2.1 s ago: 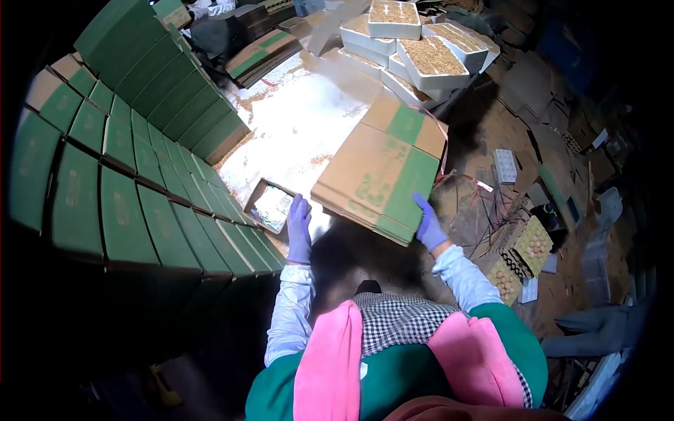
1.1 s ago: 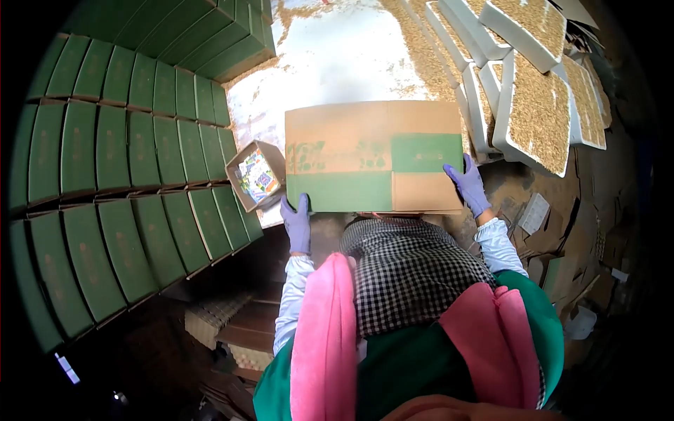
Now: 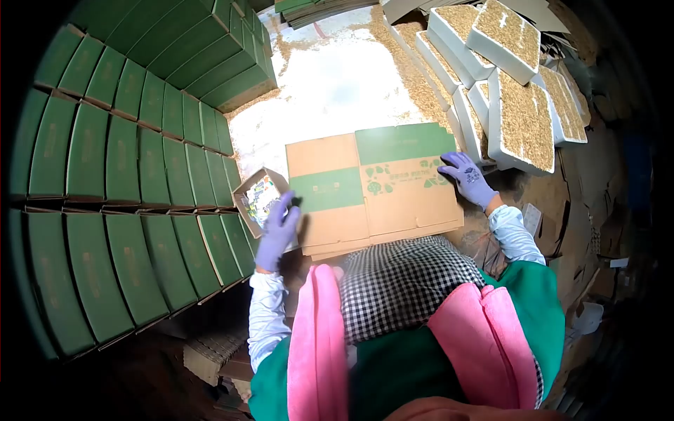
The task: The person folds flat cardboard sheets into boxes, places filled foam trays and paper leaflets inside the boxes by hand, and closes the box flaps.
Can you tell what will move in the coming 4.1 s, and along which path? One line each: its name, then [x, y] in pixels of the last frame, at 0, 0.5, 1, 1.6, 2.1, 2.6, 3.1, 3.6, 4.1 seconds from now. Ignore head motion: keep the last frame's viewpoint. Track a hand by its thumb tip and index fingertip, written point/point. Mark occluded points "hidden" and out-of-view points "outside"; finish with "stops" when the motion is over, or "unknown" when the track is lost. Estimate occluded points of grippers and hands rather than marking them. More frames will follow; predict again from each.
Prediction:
stack of flat green and brown cartons: [374, 192] [408, 217] stops
green and brown cardboard box: [374, 187] [376, 183] [388, 148] [388, 178] [377, 164] [371, 178] [385, 168] [375, 177] [374, 171]
filled white foam tray: [523, 121] [523, 121] [523, 121] [523, 121] [523, 121] [524, 122] [533, 154] [392, 159] [386, 165]
left hand: [295, 213]/[288, 193] [334, 246]/[310, 221] [367, 159]/[347, 114] [394, 175]/[392, 156] [298, 197]/[295, 180] [324, 184]/[302, 154] [335, 162]/[318, 135] [323, 163]/[310, 144] [329, 162]/[308, 146]
right hand: [454, 173]/[444, 163] [445, 224]/[464, 184] [421, 84]/[437, 64] [446, 185]/[450, 147] [373, 195]/[380, 168] [539, 160]/[532, 166] [566, 187]/[556, 173] [423, 131]/[436, 124] [442, 91]/[445, 86]

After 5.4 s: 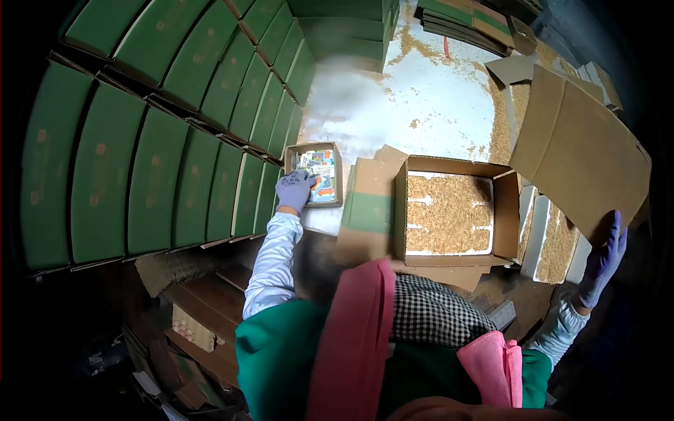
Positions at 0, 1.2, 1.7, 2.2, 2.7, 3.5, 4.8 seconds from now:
green and brown cardboard box: [456, 214] [447, 209] [440, 115] [350, 93] stops
green and brown cardboard box: hidden hidden [396, 189] [396, 189] [447, 226] [518, 259] [494, 235]
plain brown cardboard sheet: [579, 153] [453, 212] [431, 112] [348, 91] stops
left hand: [315, 179]/[306, 180] [433, 223]/[406, 187] [362, 203]/[344, 187] [357, 232]/[340, 215] [374, 270]/[362, 235] [458, 234]/[473, 191] [366, 188]/[366, 173]
right hand: [615, 232]/[617, 213] [482, 227]/[493, 192] [476, 135]/[469, 129] [398, 134]/[404, 138] [473, 242]/[482, 219] [530, 191]/[542, 170] [423, 260]/[435, 226]

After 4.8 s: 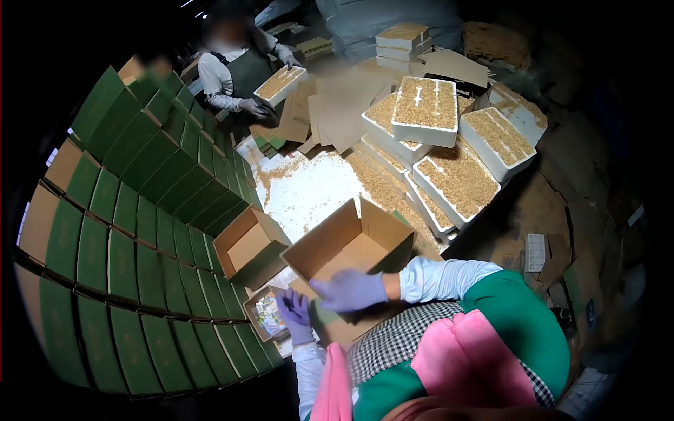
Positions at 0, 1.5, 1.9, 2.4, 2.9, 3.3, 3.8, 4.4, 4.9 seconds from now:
green and brown cardboard box: [348, 250] [356, 271] [355, 263] [355, 263] [355, 263] [348, 264] [354, 260] [276, 199] [240, 242]
filled white foam tray: [459, 179] [359, 256] [368, 266] [357, 270] [357, 270] [357, 270] hidden hidden hidden
plain brown cardboard sheet: hidden hidden hidden [454, 59] [433, 64] [349, 257] [350, 261] [263, 208] [232, 248]
small paper leaflet: hidden hidden hidden [273, 321] [358, 261] hidden hidden hidden hidden
left hand: [289, 295]/[286, 287] [303, 274]/[288, 265] [285, 318]/[275, 323] [272, 318]/[267, 322] [342, 267]/[337, 257] [336, 269]/[325, 251] [344, 279]/[312, 274] [214, 276]/[224, 274] [227, 289]/[232, 287]
right hand: [324, 305]/[320, 281] [349, 236]/[362, 204] [375, 244]/[371, 213] [465, 79]/[471, 67] [454, 85]/[441, 69] [392, 260]/[386, 258] [374, 256]/[362, 236] [296, 192]/[295, 184] [264, 222]/[268, 200]

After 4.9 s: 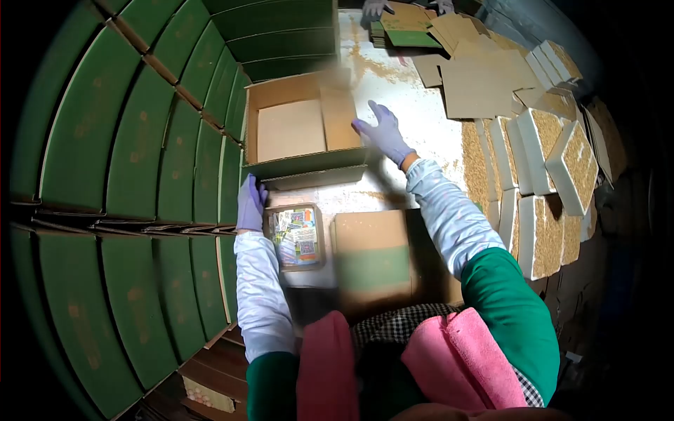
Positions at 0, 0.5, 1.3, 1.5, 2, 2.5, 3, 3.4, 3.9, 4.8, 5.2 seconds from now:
green and brown cardboard box: [390, 259] [426, 254] [496, 251] [497, 271] [486, 275] [470, 276] [453, 244] [437, 246] [442, 252] [447, 236] [452, 236]
filled white foam tray: [542, 237] [542, 237] [542, 237] [542, 237] [542, 237] [542, 237] [546, 251] [539, 261] [474, 248] [449, 237] [449, 237]
pile of plain cardboard sheets: [600, 147] [600, 147] [600, 147] [600, 147] [600, 147] [600, 147] [600, 147] [600, 147] [600, 147] [602, 153] [609, 135]
left hand: [248, 178]/[254, 175] [367, 315]/[362, 287] [468, 247]/[489, 210] [475, 255]/[493, 228] [465, 275]/[466, 235] [383, 246]/[378, 218] [401, 224]/[391, 197] [422, 204]/[405, 186] [399, 211]/[391, 194] [397, 217]/[386, 189] [406, 217]/[394, 193]
right hand: [358, 123]/[377, 101] [466, 300]/[488, 266] [495, 230]/[516, 190] [518, 220]/[531, 199] [514, 257]/[503, 232] [490, 309]/[476, 294] [546, 278]/[539, 272] [574, 265]/[569, 240] [513, 234]/[510, 201] [599, 160]/[595, 140] [613, 164]/[619, 147]

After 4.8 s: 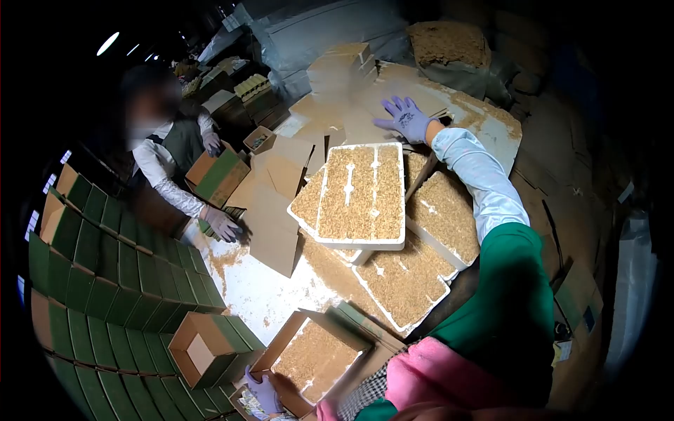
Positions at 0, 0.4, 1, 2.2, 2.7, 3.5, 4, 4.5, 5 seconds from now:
green and brown cardboard box: [314, 360] [310, 362] [309, 361] [309, 361] [309, 361] [301, 361] [312, 361] [237, 321] [184, 349]
plain brown cardboard sheet: hidden hidden hidden hidden [303, 202] [298, 367] [308, 365] [231, 332] [179, 357]
pile of plain cardboard sheets: [405, 105] [357, 111] [328, 170] [322, 187] [340, 191] stops
small paper leaflet: hidden hidden hidden [252, 411] [310, 381] hidden hidden hidden hidden
left hand: [265, 376]/[248, 365] [263, 376]/[249, 367] [247, 416]/[247, 415] [244, 412]/[232, 406] [300, 378]/[285, 362] [313, 392]/[303, 378] [297, 377]/[282, 371] [194, 384]/[181, 392] [212, 381]/[204, 378]
right hand: [400, 126]/[374, 120] [382, 136]/[357, 117] [365, 205]/[352, 195] [364, 178]/[332, 165] [342, 227]/[338, 217] [338, 356]/[337, 358] [327, 359]/[308, 342] [259, 323]/[256, 319] [189, 346]/[192, 330]

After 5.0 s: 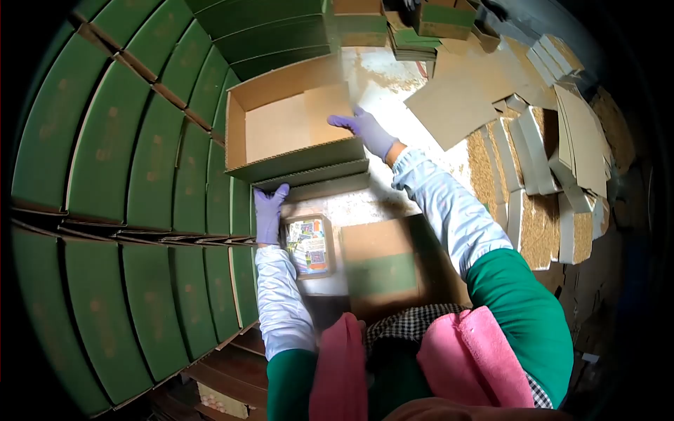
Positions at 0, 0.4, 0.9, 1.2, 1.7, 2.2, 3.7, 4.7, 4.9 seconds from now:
green and brown cardboard box: [398, 266] [398, 266] [427, 254] [457, 256] [456, 249] [464, 267] [425, 263] [453, 266] [453, 266]
filled white foam tray: [537, 232] [537, 232] [537, 232] [537, 232] [537, 232] [537, 232] [548, 269] [452, 272] [448, 266]
left hand: [286, 187]/[267, 177] [280, 191]/[247, 177] [388, 323]/[375, 290] [405, 317]/[393, 287] [467, 293]/[481, 252] [479, 276]/[473, 257] [389, 258]/[372, 235] [320, 257]/[301, 246] [312, 251]/[302, 248]
right hand: [331, 120]/[336, 107] [472, 255]/[489, 228] [477, 301]/[494, 270] [510, 294]/[523, 261] [495, 249]/[522, 197] [503, 257]/[519, 228] [560, 292]/[562, 278] [483, 257]/[505, 227] [473, 258]/[479, 242]

